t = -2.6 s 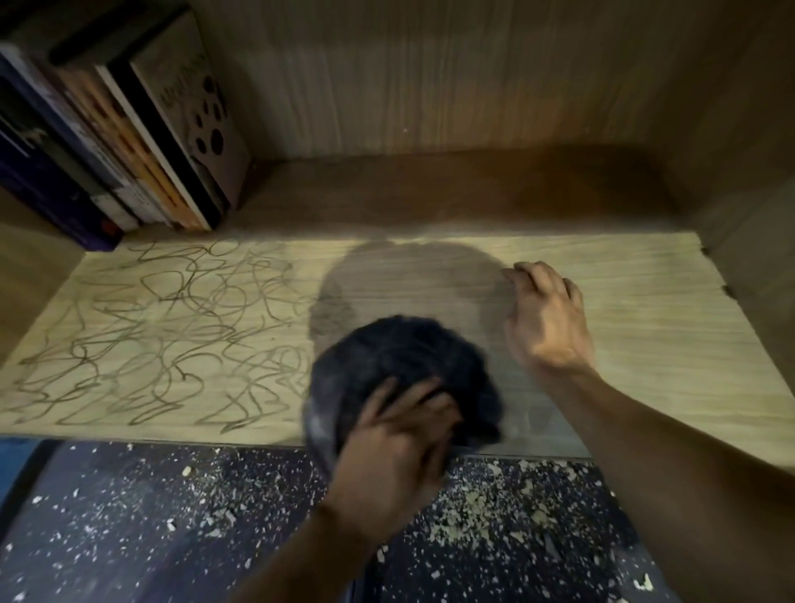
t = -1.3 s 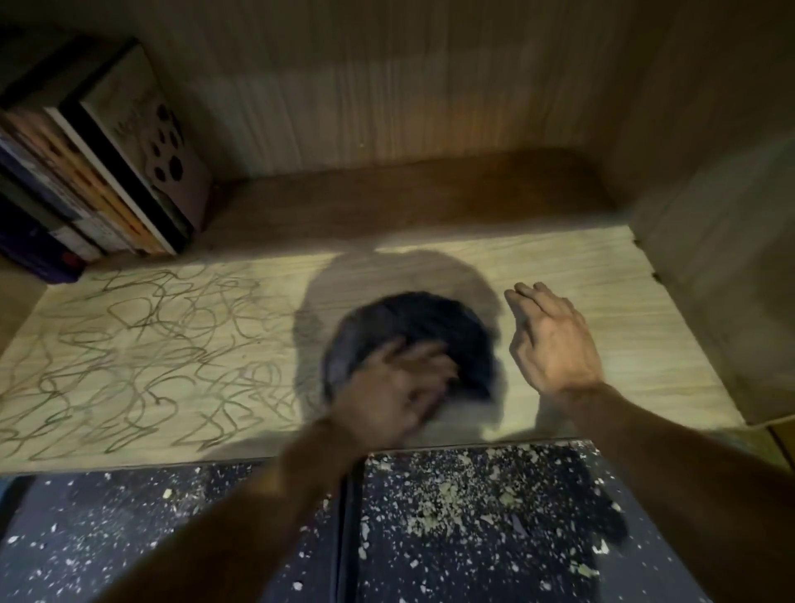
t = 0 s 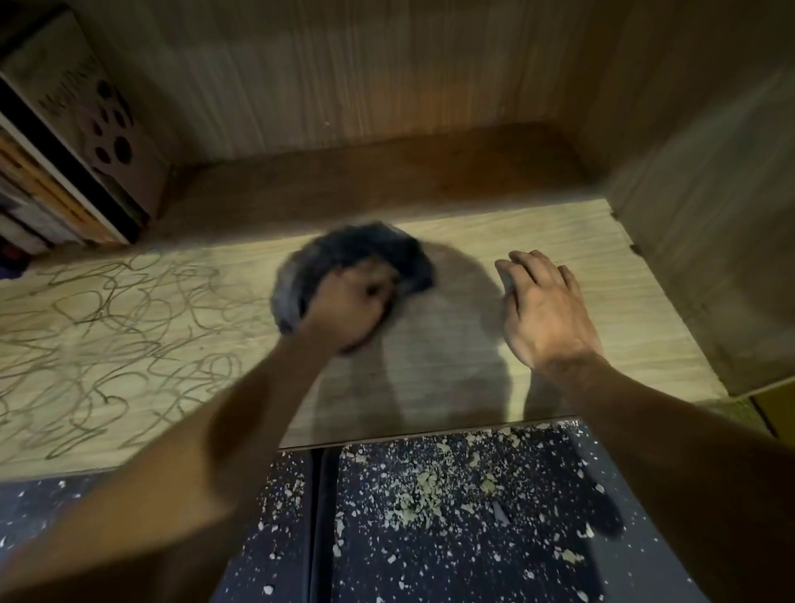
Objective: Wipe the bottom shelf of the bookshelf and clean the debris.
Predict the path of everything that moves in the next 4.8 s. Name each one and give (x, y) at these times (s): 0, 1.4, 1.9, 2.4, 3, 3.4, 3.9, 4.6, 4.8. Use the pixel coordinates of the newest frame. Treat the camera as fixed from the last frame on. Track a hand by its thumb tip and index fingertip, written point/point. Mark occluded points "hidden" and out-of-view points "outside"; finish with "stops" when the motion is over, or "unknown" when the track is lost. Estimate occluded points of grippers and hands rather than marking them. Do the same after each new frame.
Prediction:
dark gray cleaning cloth: (350, 279) (340, 289) (385, 316) (341, 287) (390, 353) (435, 358) (401, 363) (345, 341) (447, 357)
left hand: (389, 280)/(394, 272) (381, 300)/(384, 298) (431, 351)/(438, 344) (380, 301)/(384, 292) (414, 397)/(428, 391) (466, 410)/(484, 396) (430, 415)/(443, 407) (385, 380)/(397, 370) (487, 414)/(503, 397)

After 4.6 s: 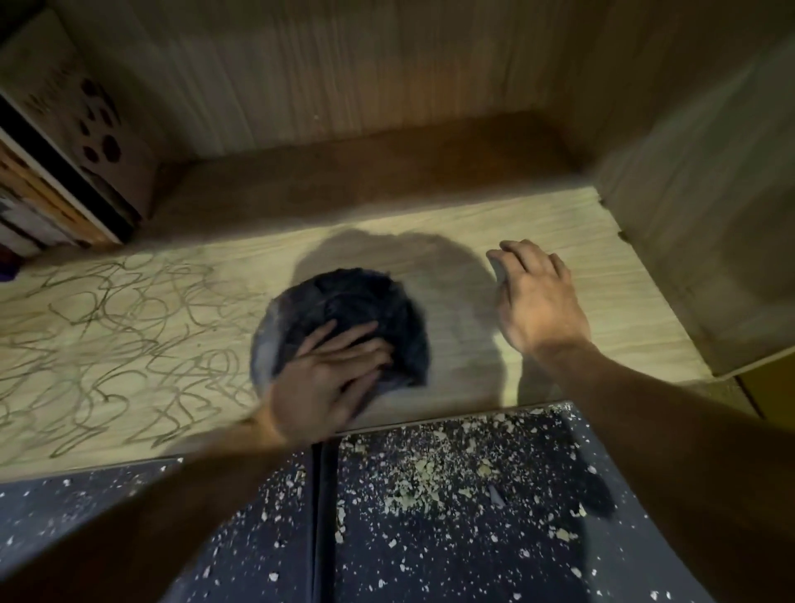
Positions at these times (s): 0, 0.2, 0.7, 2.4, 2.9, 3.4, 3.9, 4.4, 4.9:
dark gray cleaning cloth: (339, 333) (440, 346) (384, 290) (313, 233) (299, 173) (353, 238) (470, 327) (482, 311) (469, 319)
left hand: (379, 370)/(391, 360) (479, 400)/(495, 383) (420, 324)/(427, 313) (342, 245)/(349, 231) (337, 165)/(334, 157) (402, 252)/(411, 243) (490, 378)/(506, 372) (509, 323)/(526, 305) (199, 329)/(198, 304)
right hand: (504, 284)/(493, 249) (503, 284)/(491, 248) (501, 282)/(491, 248) (395, 201)/(410, 194) (412, 175)/(420, 151) (393, 170)/(403, 165) (556, 254)/(550, 247) (553, 250)/(543, 238) (452, 264)/(483, 249)

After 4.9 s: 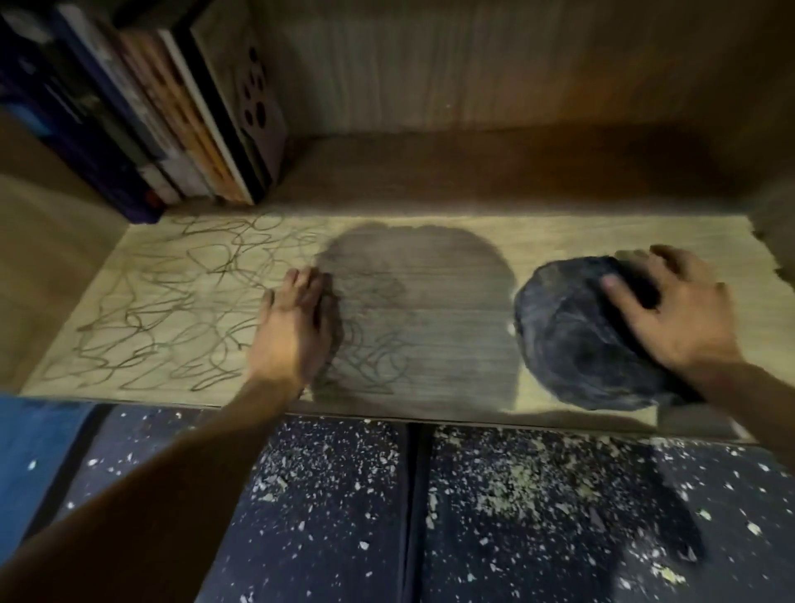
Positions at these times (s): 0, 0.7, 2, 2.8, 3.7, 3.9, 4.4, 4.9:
dark gray cleaning cloth: (599, 333) (499, 329) (402, 363) (489, 301) (413, 365) (462, 296) (409, 357) (422, 273)
left hand: (328, 297)/(322, 273) (308, 300)/(309, 272) (272, 296)/(267, 279) (278, 294)/(268, 278) (278, 294)/(266, 275) (281, 293)/(268, 274) (276, 295)/(265, 271) (272, 293)/(264, 269)
right hand: (602, 274)/(619, 264) (428, 304)/(437, 267) (335, 347)/(331, 314) (424, 277)/(430, 252) (340, 363)/(340, 337) (399, 272)/(404, 245) (341, 350)/(336, 324) (356, 253)/(362, 229)

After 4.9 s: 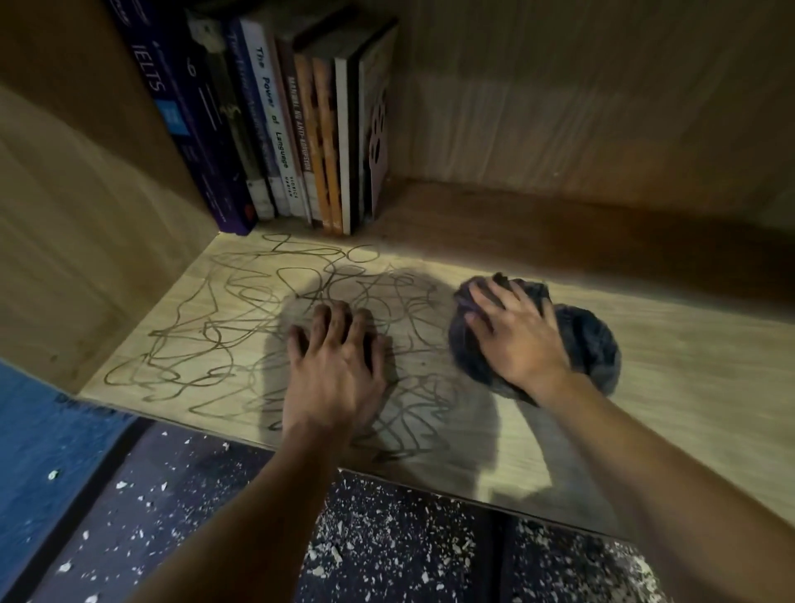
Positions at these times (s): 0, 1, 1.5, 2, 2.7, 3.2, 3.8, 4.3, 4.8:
dark gray cleaning cloth: (534, 341) (531, 419) (529, 348) (516, 324) (506, 327) (447, 323) (429, 315) (427, 252) (419, 343)
left hand: (381, 335)/(363, 305) (370, 338)/(360, 306) (362, 337)/(363, 306) (346, 339)/(345, 303) (281, 331)/(276, 295) (286, 334)/(275, 296) (288, 335)/(277, 296) stops
right hand: (467, 307)/(468, 280) (462, 389)/(450, 350) (464, 315)/(469, 285) (453, 298)/(457, 273) (447, 296)/(453, 271) (388, 306)/(392, 279) (368, 301)/(366, 273) (370, 233)/(374, 223) (353, 324)/(353, 296)

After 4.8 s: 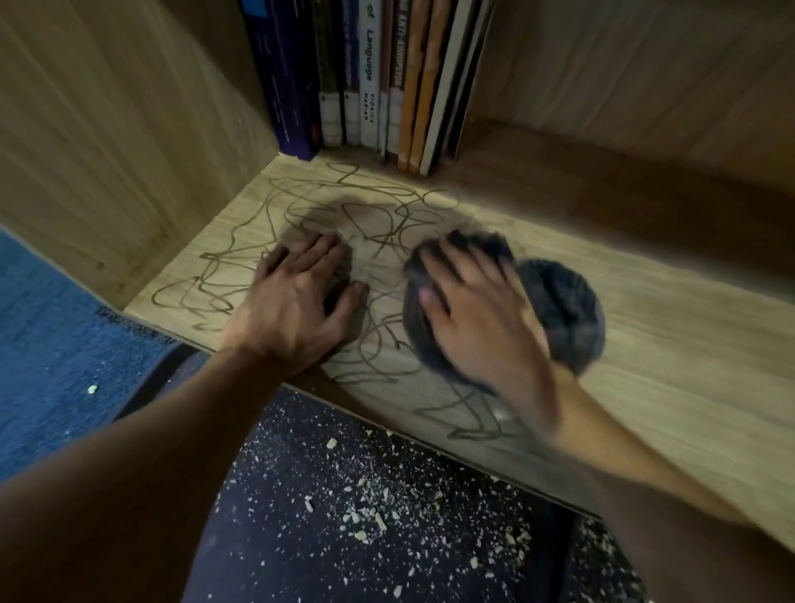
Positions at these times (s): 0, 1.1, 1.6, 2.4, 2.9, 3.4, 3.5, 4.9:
dark gray cleaning cloth: (502, 311) (517, 304) (534, 387) (531, 388) (536, 297) (482, 341) (484, 339) (436, 401)
left hand: (360, 282)/(346, 236) (360, 282)/(344, 234) (361, 282)/(345, 236) (360, 283)/(345, 238) (360, 284)/(344, 236) (361, 286)/(344, 242) (361, 286)/(345, 240) (487, 442)/(507, 415)
right hand: (431, 276)/(427, 246) (444, 277)/(451, 252) (448, 362)/(441, 312) (449, 354)/(438, 304) (464, 257)/(483, 214) (395, 316)/(409, 259) (417, 287)/(437, 237) (595, 365)/(597, 316)

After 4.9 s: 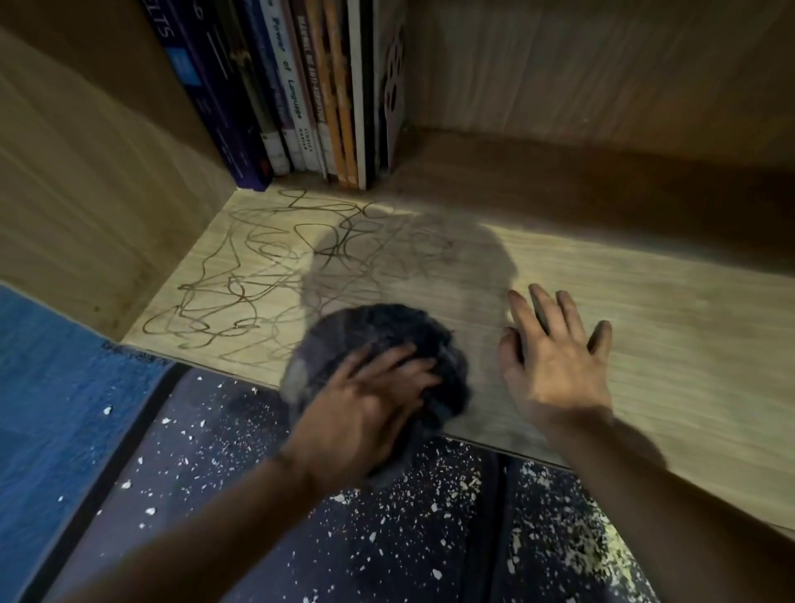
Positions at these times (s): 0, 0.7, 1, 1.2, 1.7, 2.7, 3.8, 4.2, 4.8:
dark gray cleaning cloth: (375, 379) (422, 288) (412, 264) (431, 315) (420, 261) (449, 319) (440, 276) (416, 237) (496, 286)
left hand: (416, 405)/(436, 383) (463, 294)/(472, 286) (453, 268)/(461, 260) (479, 328)/(491, 320) (469, 265)/(477, 255) (431, 250)/(444, 242) (494, 309)/(497, 287) (470, 249)/(476, 232) (554, 322)/(558, 305)
right hand: (505, 333)/(511, 293) (530, 334)/(537, 301) (529, 331)/(536, 294) (524, 325)/(532, 292) (599, 321)/(594, 286) (600, 318)/(593, 282) (604, 328)/(595, 287) (607, 326)/(606, 280) (604, 328)/(609, 273)

